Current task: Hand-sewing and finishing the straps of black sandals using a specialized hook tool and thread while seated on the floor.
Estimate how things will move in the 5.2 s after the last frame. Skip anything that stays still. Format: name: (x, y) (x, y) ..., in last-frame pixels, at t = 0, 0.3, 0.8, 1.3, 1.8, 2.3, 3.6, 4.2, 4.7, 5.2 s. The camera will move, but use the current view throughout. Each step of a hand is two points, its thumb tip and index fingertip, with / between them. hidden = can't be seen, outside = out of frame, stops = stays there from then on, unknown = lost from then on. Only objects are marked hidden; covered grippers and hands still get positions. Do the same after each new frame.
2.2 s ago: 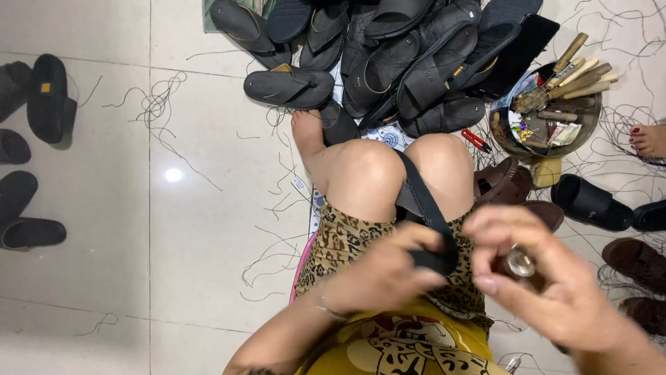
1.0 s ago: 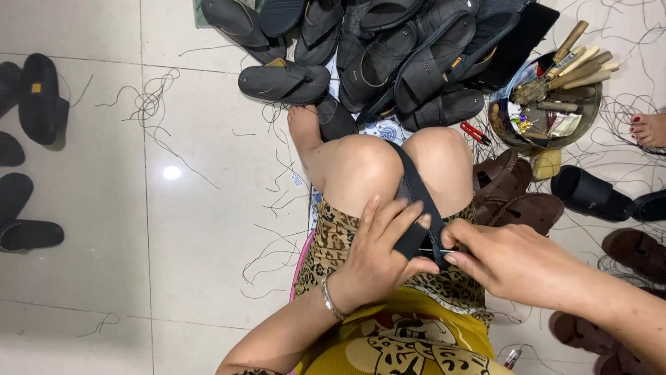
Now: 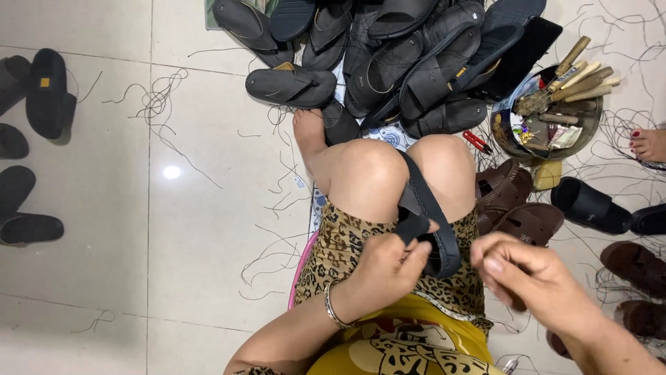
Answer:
black thong sandal: (428, 216) (427, 219) (427, 219) (427, 219) (427, 219) (427, 219) (427, 215) (423, 206) (421, 210) (411, 212)
wooden-handled hook awl: (508, 292) (490, 285) (499, 284) (509, 283) (516, 243) (478, 266) hidden (490, 268) hidden hidden
black sewing thread: hidden (465, 278) (511, 267) (368, 236) hidden hidden hidden (474, 223) (548, 287) (519, 287)
left hand: (426, 246)/(437, 234) (409, 260)/(411, 229) (387, 284)/(390, 271) (282, 184)/(299, 199) (366, 263)/(369, 261) (354, 221)/(332, 191) (429, 257)/(435, 234) (458, 275)/(412, 268) (453, 280)/(407, 274) (348, 247)/(353, 236)
right hand: (488, 262)/(487, 285) (478, 293)/(455, 281) (587, 193)/(606, 163) (497, 248)/(491, 273) (495, 260)/(480, 214) (505, 275)/(460, 253) (531, 274)/(489, 235) (486, 237)/(471, 255) (609, 328)/(634, 350) unknown

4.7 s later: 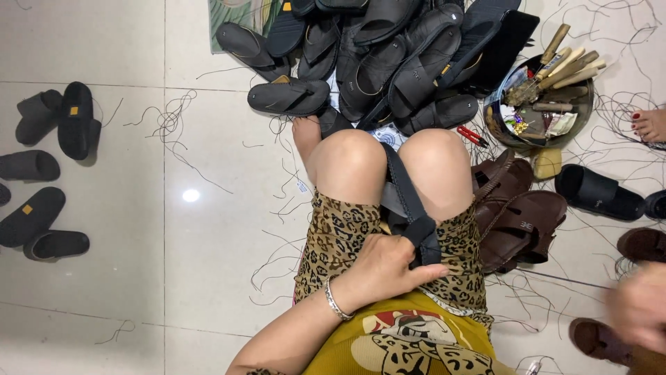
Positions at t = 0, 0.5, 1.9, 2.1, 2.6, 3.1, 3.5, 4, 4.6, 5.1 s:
black thong sandal: (409, 205) (398, 206) (387, 217) (388, 219) (391, 214) (391, 214) (393, 212) (389, 210) stops
wooden-handled hook awl: hidden hidden (416, 276) (415, 276) (428, 271) (432, 270) (429, 272) (427, 280) hidden hidden
black sewing thread: (541, 275) (507, 273) hidden hidden (373, 264) (379, 276) hidden hidden hidden (506, 278)
left hand: (444, 271)/(400, 269) (339, 242)/(344, 232) (398, 278)/(372, 289) (402, 284)/(373, 290) (368, 272)/(358, 260) (364, 287)/(370, 280) (387, 280)/(391, 261) (410, 275)/(391, 219) (405, 263)/(396, 208) (414, 280)/(379, 201)

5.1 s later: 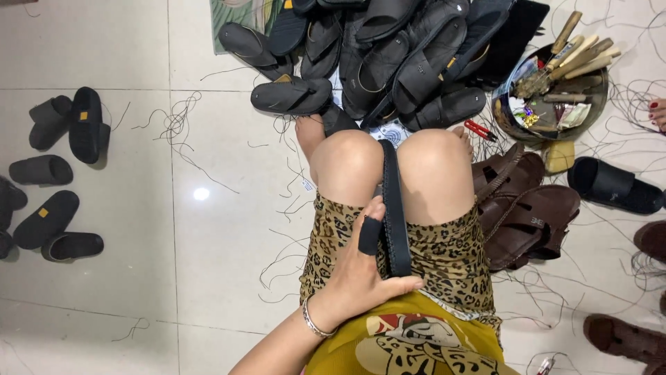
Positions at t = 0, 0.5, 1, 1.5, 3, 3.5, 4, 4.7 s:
black thong sandal: (392, 208) (392, 204) (388, 203) (354, 212) (211, 271) (377, 255) (368, 233) (397, 261)
wooden-handled hook awl: hidden (497, 274) (546, 201) hidden hidden hidden (506, 254) (523, 242)
red thread snips: (481, 130) (481, 130) (481, 130) (472, 134) (468, 144) (494, 202) (490, 242) (497, 226)
black sewing thread: (520, 281) (527, 245) hidden hidden hidden hidden (403, 186) hidden
left hand: (419, 285)/(380, 204) (432, 276)/(410, 243) (417, 280)/(419, 281) (381, 261)/(390, 250) (12, 355)/(46, 342) (435, 261)/(446, 265) (433, 198)/(438, 201) (343, 215)/(346, 221)
right hand: (592, 282)/(588, 253) (501, 257)/(489, 291) (551, 157)/(544, 153) (479, 136)/(477, 139) (463, 150)/(464, 135) (509, 183)/(487, 178) (476, 242)/(486, 224) (496, 229)/(492, 217)

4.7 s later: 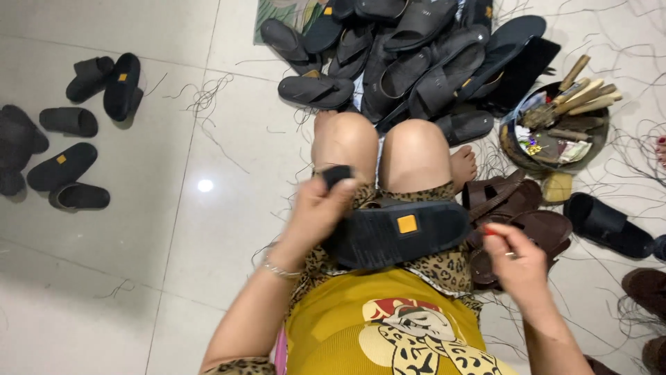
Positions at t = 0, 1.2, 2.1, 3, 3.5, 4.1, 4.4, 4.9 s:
black thong sandal: (398, 233) (392, 250) (413, 249) (410, 261) (80, 94) (96, 144) stops
black thong sandal: (315, 91) (315, 91) (315, 91) (315, 91) (315, 91) (315, 91) (315, 91) (320, 112)
wooden-handled hook awl: (510, 254) (364, 241) hidden hidden hidden hidden hidden hidden
red thread snips: (489, 230) (348, 223) (504, 175) (509, 220) (540, 194) (520, 191) (504, 177) (494, 187)
black sewing thread: hidden (329, 243) (223, 195) (223, 195) (223, 195) hidden hidden hidden
left hand: (358, 184)/(359, 192) (332, 251)/(334, 255) (237, 242)/(219, 226) (350, 248)/(353, 219) (31, 153)/(60, 157) (298, 163)/(305, 161) (324, 149)/(328, 153) (326, 133)/(314, 132)
right hand: (487, 239)/(485, 229) (348, 233)/(354, 216) (487, 189)/(490, 171) (495, 221)/(492, 215) (529, 191)/(525, 181) (514, 182)/(509, 178) (497, 179)/(490, 179) (503, 195)/(514, 193)

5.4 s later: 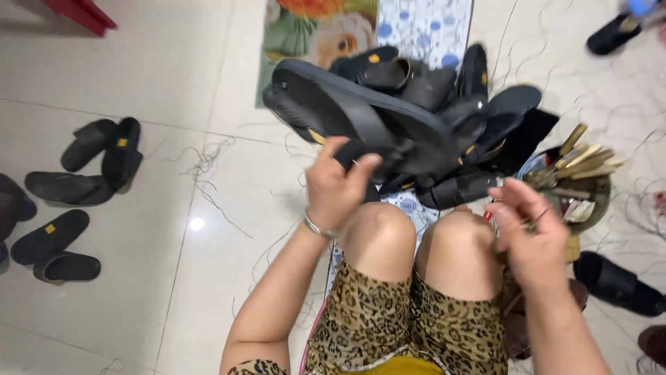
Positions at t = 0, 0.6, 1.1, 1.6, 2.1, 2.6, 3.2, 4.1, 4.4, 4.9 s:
black thong sandal: (364, 117) (486, 317) (459, 332) (426, 309) (470, 320) (437, 309) (442, 313) (443, 296) stops
wooden-handled hook awl: hidden hidden hidden hidden hidden (557, 297) (497, 327) (477, 318) stops
black sewing thread: hidden hidden (272, 298) (421, 312) (275, 277) hidden hidden hidden (457, 318) (434, 322)
left hand: (372, 160)/(364, 158) outside/(486, 364) (156, 300)/(190, 299) (407, 320)/(400, 298) (211, 280)/(210, 277) (348, 265)/(341, 238) (454, 301)/(443, 286) (437, 345)/(442, 338) outside/(477, 361) outside/(440, 370)
right hand: (500, 212)/(511, 181) (551, 340)/(550, 331) (463, 250)/(456, 235) (464, 291)/(475, 249) (495, 288)/(495, 249) (544, 302)/(563, 249) (514, 352)/(475, 319) (477, 327)/(481, 311) (477, 329)/(481, 306) (473, 324)/(474, 296)

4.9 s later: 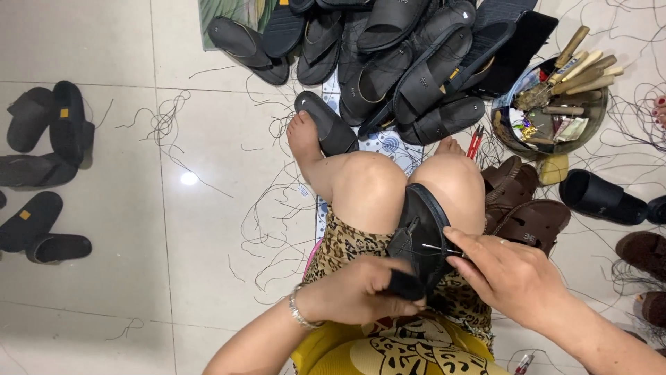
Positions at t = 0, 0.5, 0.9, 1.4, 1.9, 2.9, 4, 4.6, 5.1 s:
black thong sandal: (420, 237) (419, 239) (422, 242) (409, 236) (409, 236) (409, 236) (400, 240) (413, 235) (399, 240)
wooden-handled hook awl: (456, 252) (482, 251) (488, 282) (450, 272) (463, 266) (492, 252) (438, 242) (451, 242) (494, 295)
black sewing thread: (414, 255) (425, 259) (432, 263) (443, 267) (462, 233) (297, 233) hidden hidden (444, 247)
left hand: (409, 312)/(420, 298) (418, 253)/(413, 260) (426, 243)/(428, 213) (431, 270)/(435, 230) (364, 234)/(386, 236) (208, 206)/(200, 213) (416, 227)/(402, 216) (412, 256)/(409, 257) (397, 231)/(400, 215)
right hand: (457, 256)/(456, 228) (500, 268)/(464, 233) (480, 253)/(475, 272) (429, 263)/(427, 253) (532, 220)/(562, 178) (495, 265)/(466, 235) (450, 257)/(447, 238) (493, 270)/(451, 230) (477, 271)/(463, 281)

